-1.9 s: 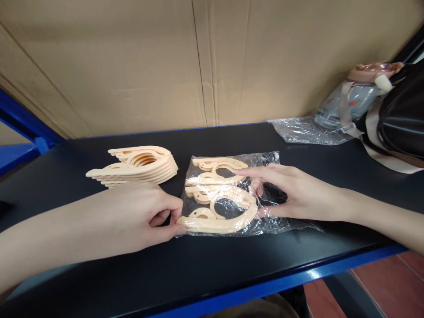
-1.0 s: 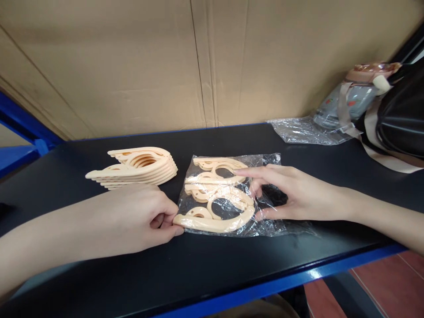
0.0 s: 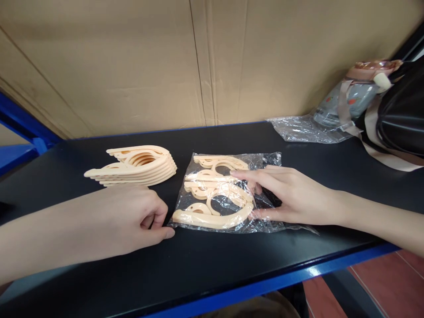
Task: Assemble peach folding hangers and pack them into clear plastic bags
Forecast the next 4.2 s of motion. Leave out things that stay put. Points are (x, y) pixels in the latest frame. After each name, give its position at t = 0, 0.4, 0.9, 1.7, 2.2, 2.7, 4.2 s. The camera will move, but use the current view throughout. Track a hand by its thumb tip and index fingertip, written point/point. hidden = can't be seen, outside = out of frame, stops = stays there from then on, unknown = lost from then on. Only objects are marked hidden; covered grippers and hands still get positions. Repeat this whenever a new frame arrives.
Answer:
peach folding hanger: (134, 160) (134, 160) (134, 160) (134, 160) (134, 160) hidden (181, 163)
left hand: (174, 230)/(137, 233) (182, 222)/(158, 230) (174, 230)/(147, 240) (165, 223)/(146, 232) (162, 222)/(146, 234) unknown
right hand: (252, 213)/(231, 176) (250, 212)/(230, 174) (253, 206)/(231, 173) (253, 183)/(240, 149) (254, 189)/(236, 156) (253, 191)/(231, 163) (259, 183)/(246, 150)

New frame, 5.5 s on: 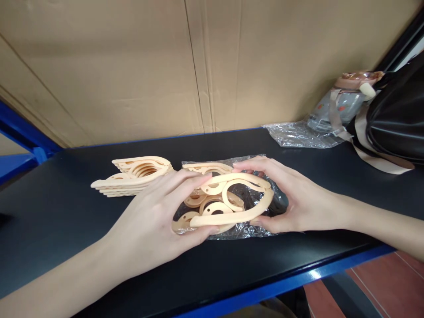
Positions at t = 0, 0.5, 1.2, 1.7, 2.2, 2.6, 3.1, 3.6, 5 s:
clear plastic bag of peach hangers: (224, 201) (224, 201) (226, 201) (223, 203) (229, 210) (231, 210) (232, 210) (231, 211) (234, 220)
peach folding hanger: (233, 198) (240, 196) (290, 177) (268, 181) (244, 187) (238, 189) (225, 191) (218, 192) (207, 199)
left hand: (214, 222)/(212, 177) (217, 219)/(213, 174) (187, 189)/(186, 189) (202, 201)/(209, 179) (217, 217)/(222, 180) (214, 214)/(221, 179) (211, 211)/(224, 187) (211, 210)/(226, 186) (230, 288)/(250, 230)
right hand: (254, 217)/(232, 169) (251, 219)/(232, 168) (306, 186)/(272, 150) (281, 199)/(252, 155) (260, 210)/(238, 153) (268, 199)/(244, 151) (257, 197)/(236, 152) (247, 197)/(233, 158) (261, 178)/(258, 179)

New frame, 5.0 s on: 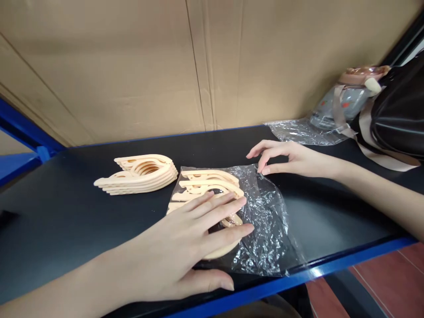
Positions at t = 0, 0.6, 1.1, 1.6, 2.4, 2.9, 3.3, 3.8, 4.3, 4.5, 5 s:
clear plastic bag of peach hangers: (235, 217) (230, 222) (231, 215) (230, 215) (229, 219) (228, 215) (226, 215) (225, 210) (225, 212) (225, 210) (218, 192)
peach folding hanger: (209, 196) (224, 200) (228, 198) (228, 203) (227, 203) (226, 202) (223, 202) (222, 198) (221, 194) (221, 189) (214, 176)
left hand: (232, 285)/(252, 228) (238, 252)/(254, 207) (245, 260)/(270, 252) (253, 286)/(264, 283) (256, 292)/(262, 286) (244, 278)/(269, 266) (250, 280)/(259, 263) (244, 250)/(252, 256) (239, 243)/(256, 210) (235, 241)/(253, 199) (230, 220)/(239, 186)
right hand: (263, 176)/(260, 176) (242, 174)/(242, 178) (242, 172)/(247, 165) (240, 182)/(243, 177) (239, 196)/(244, 179) (240, 205)/(242, 180) (240, 202)/(238, 179) (238, 197)/(233, 178) (239, 195)/(232, 176) (240, 190)/(228, 164) (248, 178)/(236, 151)

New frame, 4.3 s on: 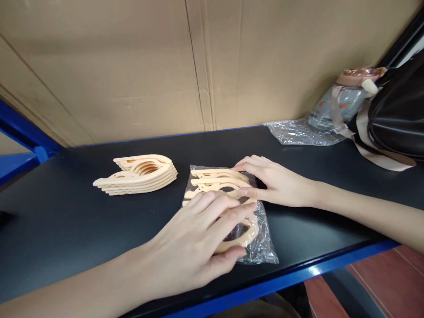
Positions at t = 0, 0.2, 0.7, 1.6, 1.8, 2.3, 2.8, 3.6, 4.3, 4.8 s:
clear plastic bag of peach hangers: (225, 211) (225, 209) (218, 192) (214, 139) (215, 137) (212, 141) stops
peach folding hanger: (221, 193) (221, 189) (214, 176) hidden hidden hidden hidden hidden hidden hidden
clear plastic bag: (302, 133) (302, 133) (302, 133) (312, 139) (314, 140) (265, 197) (260, 197) (255, 210) (256, 206) (253, 206)
left hand: (238, 242)/(256, 209) (235, 240)/(253, 199) (230, 220)/(239, 185) (231, 149)/(227, 142) (240, 154)/(239, 134) (229, 208)/(235, 187) (224, 212)/(231, 181) (221, 222)/(223, 183) (224, 228)/(221, 174) (222, 219)/(218, 167)
right hand: (239, 194)/(232, 176) (240, 189)/(227, 164) (248, 178)/(235, 151) unknown

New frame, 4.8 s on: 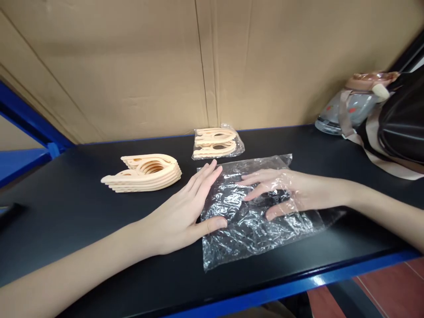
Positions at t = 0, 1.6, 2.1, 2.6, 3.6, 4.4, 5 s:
clear plastic bag: (257, 209) (231, 210) (240, 197) (238, 196) (239, 211) (239, 194) (237, 195)
peach folding hanger: (144, 168) (144, 168) (144, 168) (143, 168) (239, 179) (276, 171) (270, 172)
left hand: (225, 221)/(222, 168) (196, 176)/(192, 140) (141, 179)/(141, 148) (146, 173)/(143, 146) (235, 198)/(229, 144) (213, 204)/(221, 182) (213, 214)/(218, 187)
right hand: (271, 218)/(245, 201) (281, 234)/(247, 184) (277, 203)/(251, 170) (270, 177)/(263, 178) (245, 196)/(228, 158) (280, 187)/(264, 156) (289, 185)/(274, 150)

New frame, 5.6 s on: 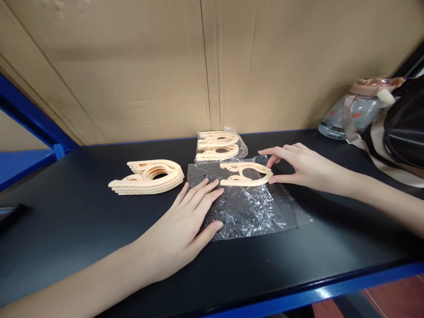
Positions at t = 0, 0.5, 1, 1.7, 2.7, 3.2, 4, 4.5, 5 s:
clear plastic bag: (242, 201) (242, 202) (246, 208) (248, 212) (246, 212) (245, 211) (242, 213) stops
peach folding hanger: (247, 174) (230, 175) (230, 180) (231, 182) (225, 181) stops
peach folding hanger: (148, 173) (148, 173) (148, 173) (148, 173) (148, 173) (148, 173) (149, 173) (150, 172) (210, 177)
left hand: (219, 222)/(226, 193) (220, 222)/(227, 194) (220, 229)/(230, 200) (219, 231)/(230, 212) (222, 235)/(233, 211) (221, 235)/(235, 212) (140, 177)/(142, 155) (147, 174)/(145, 156) (201, 202)/(191, 162)
right hand: (267, 182)/(257, 156) (251, 181)/(247, 160) (251, 187)/(249, 165) (258, 187)/(252, 168) (258, 189)/(249, 175) (259, 193)/(246, 177) (272, 168)/(265, 157) (270, 170)/(262, 161) (263, 202)/(253, 170)

